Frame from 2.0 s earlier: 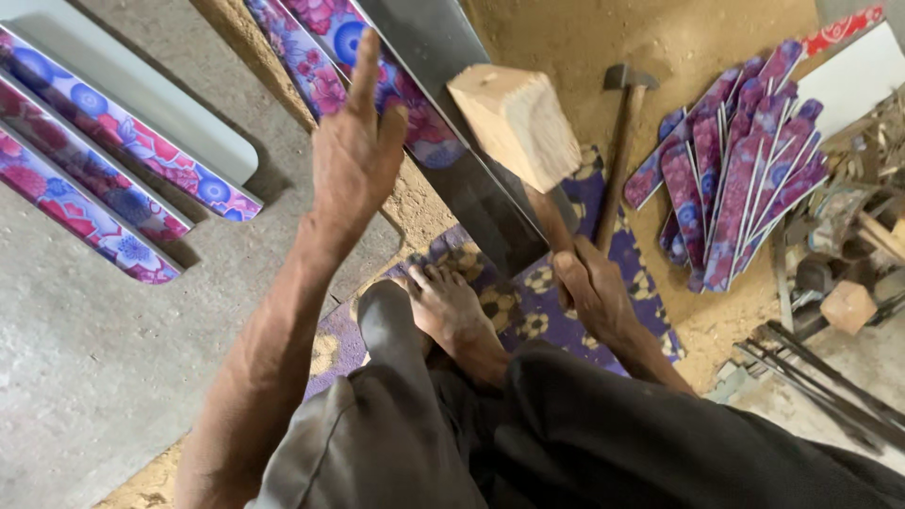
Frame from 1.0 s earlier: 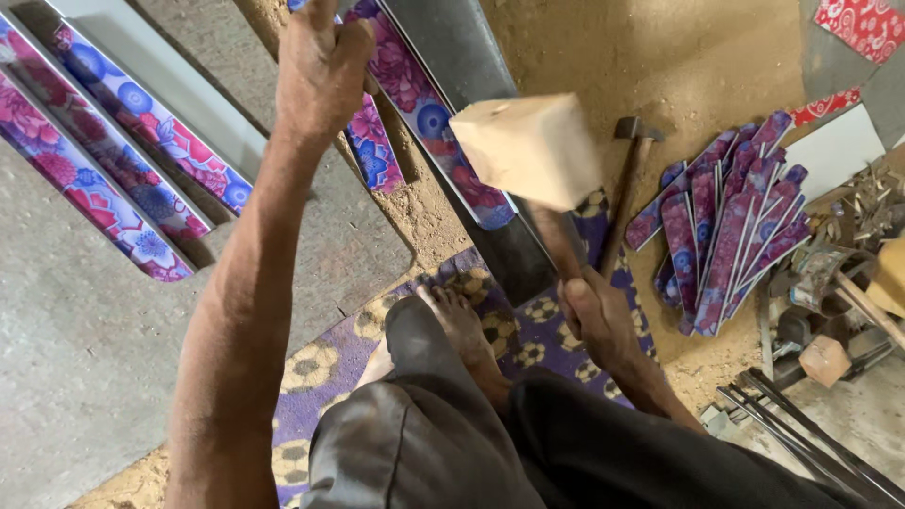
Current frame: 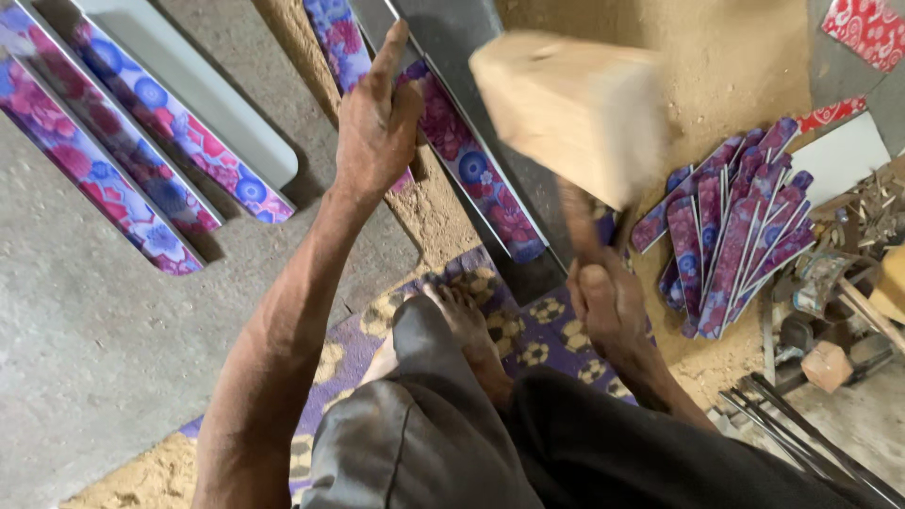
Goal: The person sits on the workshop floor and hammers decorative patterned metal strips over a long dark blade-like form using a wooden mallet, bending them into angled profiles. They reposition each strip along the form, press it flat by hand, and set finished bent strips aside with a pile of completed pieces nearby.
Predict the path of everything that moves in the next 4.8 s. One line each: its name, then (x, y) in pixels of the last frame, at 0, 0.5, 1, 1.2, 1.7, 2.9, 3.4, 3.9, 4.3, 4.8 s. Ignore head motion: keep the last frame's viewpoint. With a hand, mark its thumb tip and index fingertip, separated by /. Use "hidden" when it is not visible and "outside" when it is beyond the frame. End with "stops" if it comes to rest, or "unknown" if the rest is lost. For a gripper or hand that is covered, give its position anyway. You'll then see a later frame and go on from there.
wooden mallet: (573, 134) (506, 95) (523, 83) (513, 73) (568, 93) (566, 208) (668, 334) (566, 165) (605, 162) (471, 84)
purple floral metal strip: (455, 144) (459, 145) (453, 142) (452, 142) (443, 142) (430, 125) (433, 124) (443, 139) stops
long thin metal rod: (450, 99) (420, 53) (442, 91) (442, 90) (435, 91) (431, 86) (431, 81) (419, 67) (412, 58) (384, 15)
left hand: (404, 86)/(391, 20) (400, 92)/(392, 29) (400, 89)/(388, 20) (395, 92)/(386, 27) (403, 93)/(385, 32) (367, 49)/(371, 26) (363, 43)/(368, 25) (376, 65)/(388, 51) (379, 65)/(387, 48) (374, 61)/(373, 47)
right hand: (590, 265)/(573, 288) (563, 241)/(548, 236) (560, 223)/(549, 242) (566, 226)/(548, 253) (577, 242)/(561, 254) (609, 313)/(593, 282) (611, 319)/(594, 293) (599, 293)/(596, 251) (579, 263)/(572, 260) (543, 225)/(550, 224)

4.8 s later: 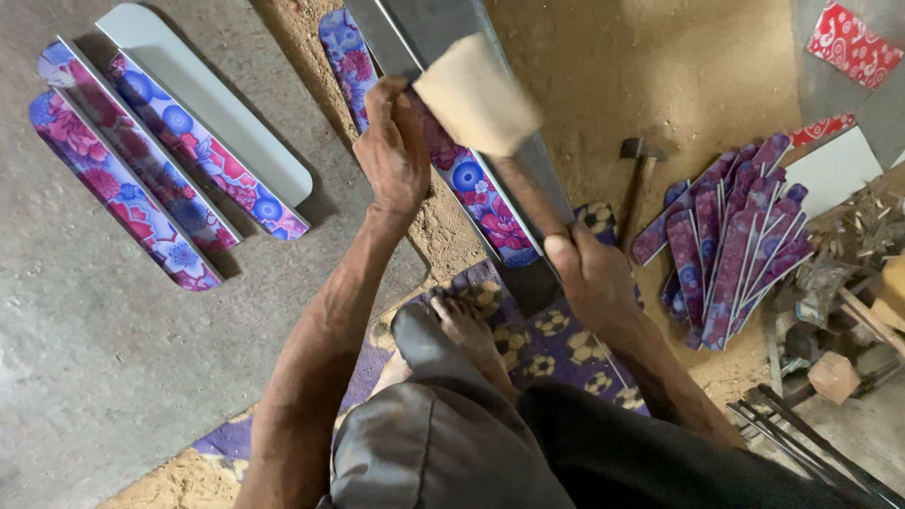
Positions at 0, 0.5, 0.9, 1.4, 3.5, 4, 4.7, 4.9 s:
wooden mallet: (488, 116) (629, 227) (692, 239) (718, 267) (657, 284) (667, 188) (694, 212) (901, 366)
purple floral metal strip: (460, 164) (471, 172) (522, 175) (555, 145) (577, 171) (571, 176) stops
long thin metal rod: (410, 57) (439, 88) (478, 77) (555, 136) (577, 176) (574, 182) stops
left hand: (398, 96)/(398, 84) (426, 156)/(414, 131) (539, 205)/(541, 177) (576, 213)/(569, 213) (563, 150)/(552, 145) (556, 153)/(538, 161) (562, 154)/(545, 156) (563, 157)/(540, 165)
right hand: (558, 246)/(564, 246) (589, 322)/(595, 321) (626, 333)/(626, 342) (640, 343)/(637, 357) (453, 337)/(449, 320) (455, 336)/(447, 314) (454, 338)/(458, 325) (454, 341)/(457, 331)

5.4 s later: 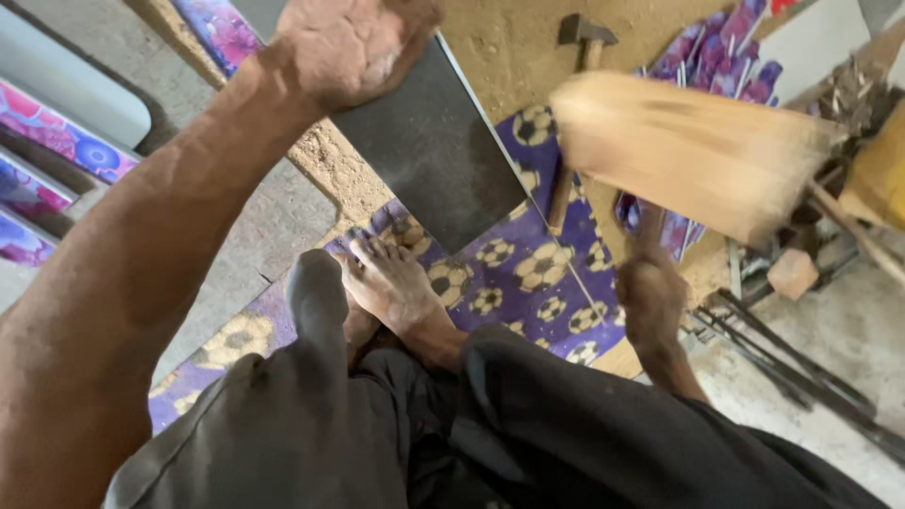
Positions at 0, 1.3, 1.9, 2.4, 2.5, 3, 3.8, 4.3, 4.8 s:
wooden mallet: (684, 163) (601, 59) (718, 63) outside outside (807, 4) outside outside (772, 109)
purple floral metal strip: (450, 57) outside (420, 0) outside outside outside (422, 8) (449, 68) (431, 38)
long thin metal rod: (455, 68) outside outside outside outside outside outside (451, 70) (419, 18)
left hand: (429, 26)/(405, 33) (524, 147)/(489, 114) (515, 158)/(495, 161) (528, 157)/(499, 152) (524, 157)/(500, 154) (523, 153)/(495, 153) (513, 160)/(494, 158) (535, 184)/(521, 180) (544, 183)/(509, 190)
right hand: (358, 276)/(358, 260) (537, 203)/(553, 156) (600, 199)/(577, 206) (603, 144)/(576, 151) (668, 157)/(620, 149) (633, 152)/(611, 152) (554, 134)/(560, 136) (553, 157)/(553, 155) (647, 225)/(611, 227)

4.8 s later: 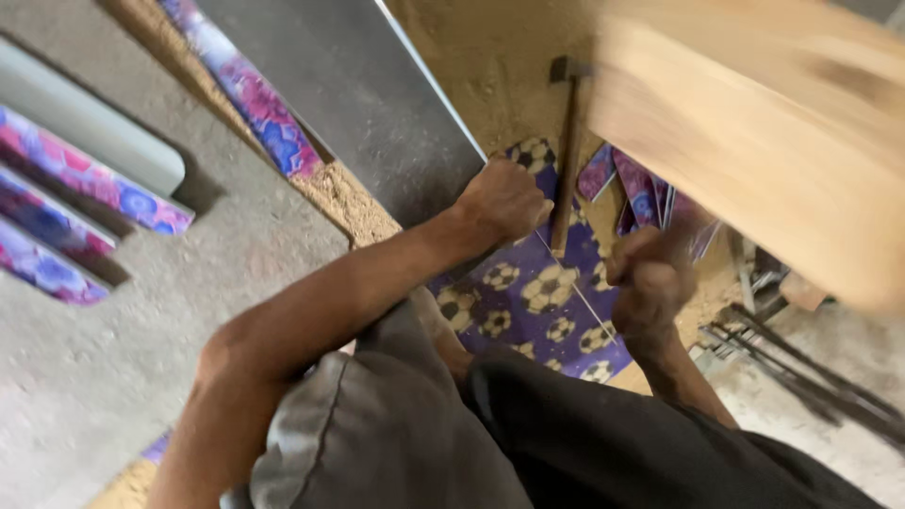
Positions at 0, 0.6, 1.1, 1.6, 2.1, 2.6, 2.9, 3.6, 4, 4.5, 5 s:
wooden mallet: (749, 141) (643, 74) (581, 90) outside outside (566, 14) (565, 33) (467, 57) stops
purple floral metal strip: (436, 88) (429, 69) (394, 111) (357, 30) (347, 19) (357, 25) (358, 30) (355, 22) (371, 132) (422, 263) hidden
long thin metal rod: (424, 71) (548, 340) (361, 22) outside (395, 30) (380, 11) (381, 16) outside outside (374, 211) (477, 254)
left hand: (546, 213)/(513, 220) (509, 212)/(506, 196) (426, 181)/(392, 87) (384, 85)/outside (378, 74)/outside (377, 81)/outside (376, 80)/outside (279, 69)/(227, 20) outside outside outside
right hand: (642, 251)/(610, 253) (621, 214)/(590, 213) (585, 205)/(566, 220) (556, 84)/(541, 105) (517, 76)/(512, 101) (572, 126)/(552, 144) (579, 149)/(563, 171) (435, 95)/(451, 65) (444, 170)/(447, 171) (459, 265)/(465, 257) (697, 227)/(713, 217)

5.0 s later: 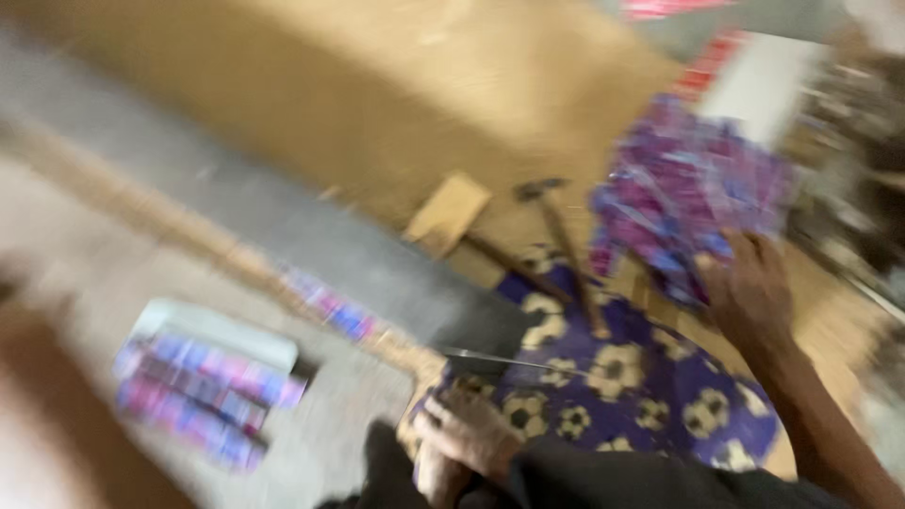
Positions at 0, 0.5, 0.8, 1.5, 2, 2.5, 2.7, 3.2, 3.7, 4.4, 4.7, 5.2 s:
wooden mallet: (452, 219) (452, 219) (452, 219) (452, 219) (452, 219) (453, 218) (461, 215) (456, 233) (454, 255) (474, 282) (493, 256) (439, 286)
purple floral metal strip: (328, 304) (328, 304) (316, 291) (311, 261) (314, 261) (307, 277) (302, 277) (301, 280) (299, 282) (313, 285) stops
long thin metal rod: (509, 362) (269, 222) (342, 186) (301, 204) (291, 223) (300, 257) (297, 257) (305, 262) (311, 269) (334, 275) stops
left hand: outside (150, 257)/(189, 262) (323, 285)/(322, 293) (318, 251)/(336, 262) (326, 278)/(293, 258) (315, 301)/(313, 263) (327, 298)/(307, 264) (328, 305)/(310, 264) (325, 303)/(307, 265) (329, 307)/(313, 269) stops
right hand: (703, 267)/(713, 252) (533, 350)/(534, 346) (525, 343)/(522, 340) (507, 351)/(503, 341) (513, 345)/(523, 335) (523, 291)/(535, 262) (520, 293)/(520, 267) (509, 339)/(523, 332) (515, 350)/(517, 356) (518, 371)/(509, 333) (528, 356)/(537, 364) (513, 364)/(526, 363)

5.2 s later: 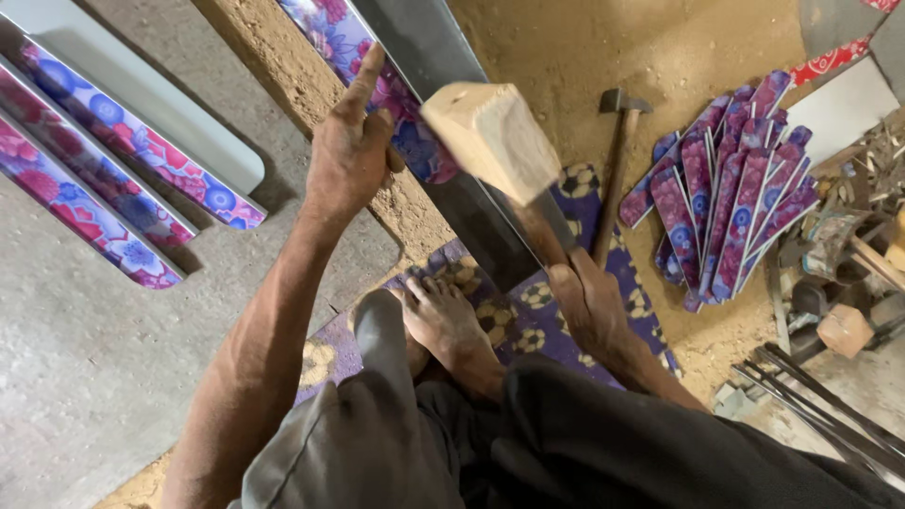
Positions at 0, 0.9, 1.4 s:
wooden mallet: (495, 153) (528, 124) (565, 91)
purple floral metal strip: (368, 71) (386, 84) (397, 108)
left hand: (374, 117)/(368, 49) outside (306, 21)/outside
right hand: (562, 271)/(557, 272) (555, 252)/(531, 221) (562, 234)/(539, 248)

